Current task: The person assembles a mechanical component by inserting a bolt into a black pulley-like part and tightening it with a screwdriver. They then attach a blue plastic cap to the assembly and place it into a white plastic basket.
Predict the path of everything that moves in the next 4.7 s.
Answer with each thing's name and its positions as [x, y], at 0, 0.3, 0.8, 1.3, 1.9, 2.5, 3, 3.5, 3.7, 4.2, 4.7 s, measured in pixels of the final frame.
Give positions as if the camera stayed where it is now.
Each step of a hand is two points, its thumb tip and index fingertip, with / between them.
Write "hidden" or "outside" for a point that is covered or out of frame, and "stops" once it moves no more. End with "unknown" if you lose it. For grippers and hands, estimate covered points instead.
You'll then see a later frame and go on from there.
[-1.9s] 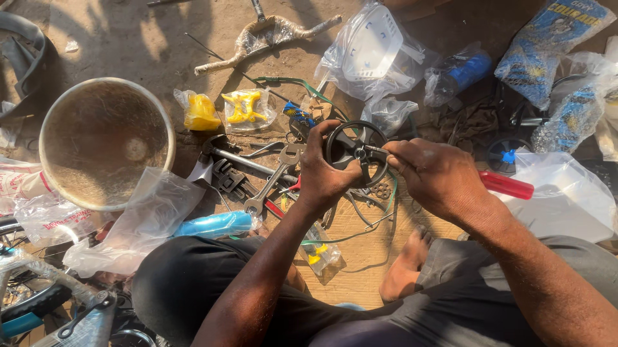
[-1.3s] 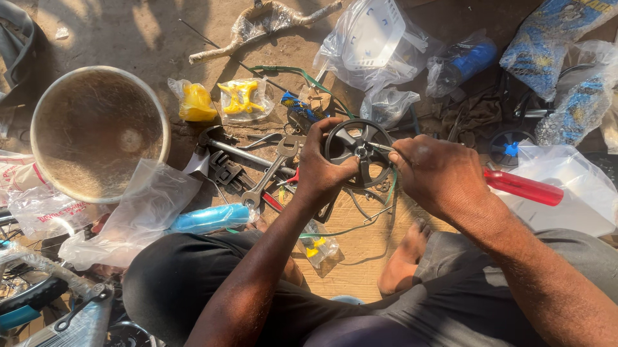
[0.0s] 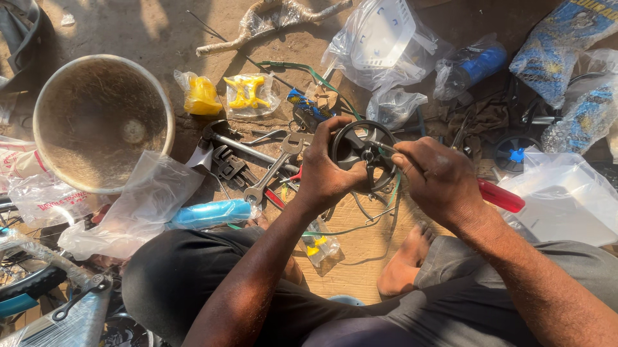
black spoked training wheel with bracket: [365, 156] [363, 154] [364, 156] [363, 154] [362, 153] [353, 154] [346, 154] [340, 165] [341, 167] [349, 241] [345, 154]
red-handled screwdriver: [461, 180] [466, 180] [451, 191] [471, 185] [456, 187] [451, 181] [464, 148] [392, 209] [387, 213] [406, 282] [379, 210]
left hand: [366, 166]/[348, 120] [364, 165]/[346, 120] [363, 164]/[347, 120] [362, 164]/[346, 120] [360, 163]/[345, 120] [356, 167]/[345, 119] [347, 167]/[336, 116] [333, 163]/[330, 136] [324, 165]/[327, 138] [340, 239]/[331, 199] [337, 162]/[326, 147]
right hand: [398, 161]/[398, 151] [399, 163]/[400, 156] [392, 163]/[393, 155] [401, 163]/[405, 159] [395, 161]/[395, 154] [388, 168]/[387, 159] [391, 153]/[392, 144] [360, 155]/[357, 173] [363, 156]/[357, 174] [379, 225]/[371, 230] [370, 162]/[374, 144]

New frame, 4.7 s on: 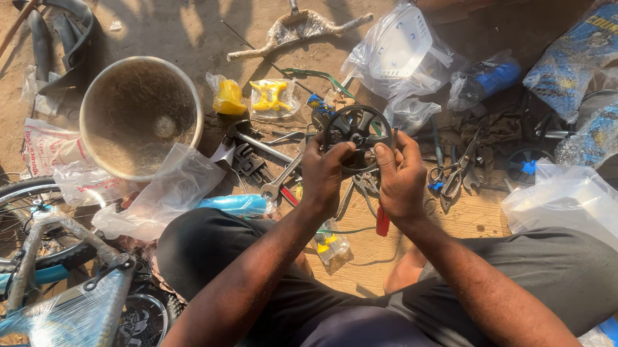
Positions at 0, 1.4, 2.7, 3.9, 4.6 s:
black spoked training wheel with bracket: [357, 139] [341, 140] [345, 148] stops
red-handled screwdriver: [387, 193] hidden [403, 154] [395, 155] [407, 160]
left hand: [349, 145]/[339, 133] [337, 141]/[325, 136] [344, 150]/[331, 138] stops
right hand: [380, 146]/[385, 131] [381, 150]/[380, 138] [365, 155]/[363, 147] [361, 152]/[362, 153] [370, 154]/[368, 155]

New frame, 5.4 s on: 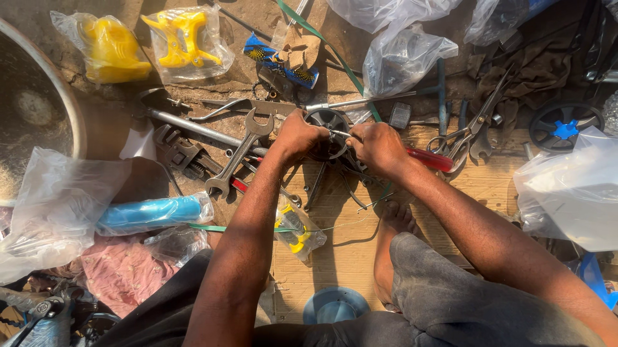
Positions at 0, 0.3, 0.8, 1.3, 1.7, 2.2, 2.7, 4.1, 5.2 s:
black spoked training wheel with bracket: [326, 133] [326, 132] [323, 121] [334, 134] [336, 123] stops
red-handled screwdriver: [398, 149] [401, 150] [407, 150] [421, 140] [417, 136] [406, 123] [407, 101] [419, 116] [408, 92]
left hand: [326, 134]/[310, 119] [326, 134]/[309, 118] [324, 124]/[297, 116] [334, 142]/[315, 123] [336, 126]/[308, 115] [335, 127]/[308, 117] [334, 126]/[309, 116] [337, 129]/[314, 116] [339, 131]/[314, 117]
right hand: [348, 140]/[352, 138] [347, 143]/[354, 148] [355, 131]/[358, 128] [368, 121]/[370, 118] [363, 129]/[366, 122] [355, 124]/[357, 117] [357, 120]/[360, 114] [367, 129]/[371, 123] [364, 119]/[366, 120]

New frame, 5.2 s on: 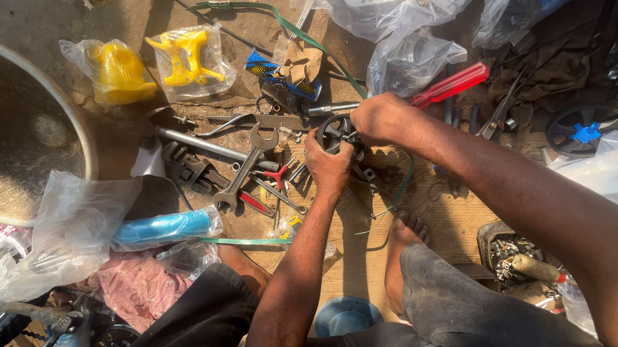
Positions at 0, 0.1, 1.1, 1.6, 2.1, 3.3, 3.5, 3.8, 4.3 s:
red-handled screwdriver: [413, 103] [405, 95] [420, 127] [414, 117] [403, 110] [408, 138] [428, 126] [423, 116] [414, 105]
right hand: [369, 132]/[371, 133] [362, 127]/[367, 129] [359, 137]/[371, 138] [361, 142]/[364, 137] [362, 136]/[366, 134] [362, 146]/[357, 137] [375, 142]/[372, 132] [372, 137]/[371, 133] [356, 149]/[367, 132]

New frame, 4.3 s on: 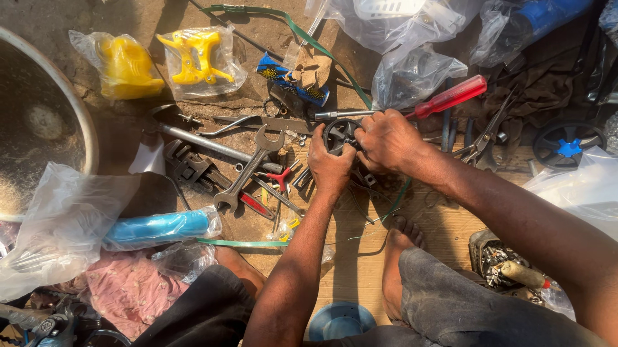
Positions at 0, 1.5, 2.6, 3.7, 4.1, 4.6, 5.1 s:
black spoked training wheel with bracket: [344, 141] [346, 140] [319, 126] [387, 148] [323, 208] [365, 208] [357, 209]
red-handled screwdriver: [415, 113] [419, 128] [413, 179] stops
blue star-shaped plastic cap: hidden hidden hidden hidden [525, 213] outside outside
left hand: [347, 146]/[321, 125] [347, 146]/[323, 125] [296, 116]/[305, 116] [335, 112]/[354, 111] [244, 182]/[284, 171] [314, 168]/[322, 172] [298, 154]/[325, 192]
right hand: [358, 153]/[369, 137] [359, 165]/[376, 145] [450, 177]/[450, 162] [447, 161]/[449, 163] [537, 131]/[507, 109] [436, 202]/[424, 172] [398, 270]/[405, 275]

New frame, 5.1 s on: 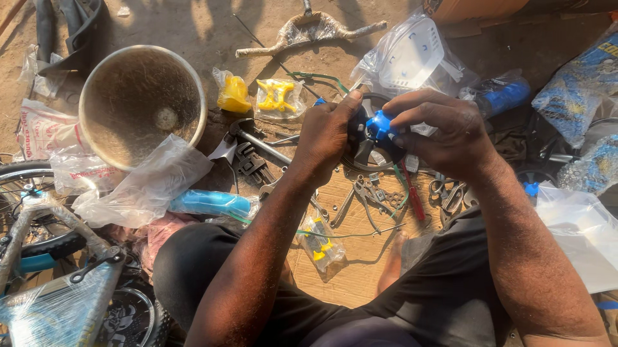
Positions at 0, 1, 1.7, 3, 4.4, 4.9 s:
black spoked training wheel with bracket: [375, 132] [369, 136] [368, 136] [369, 141] [441, 157] [554, 196]
blue star-shaped plastic cap: [380, 125] [363, 136] [363, 138] [375, 142] [441, 159] [563, 199]
left hand: [354, 93]/[359, 125] [357, 94]/[357, 125] [358, 95]/[358, 127] [363, 110]/[352, 121] [408, 142]/[391, 143] [404, 139]/[392, 139]
right hand: [391, 139]/[394, 129] [380, 145]/[383, 140] [373, 147]/[372, 137] [368, 152]/[359, 99] [441, 152]/[456, 133] [476, 147]/[487, 136]

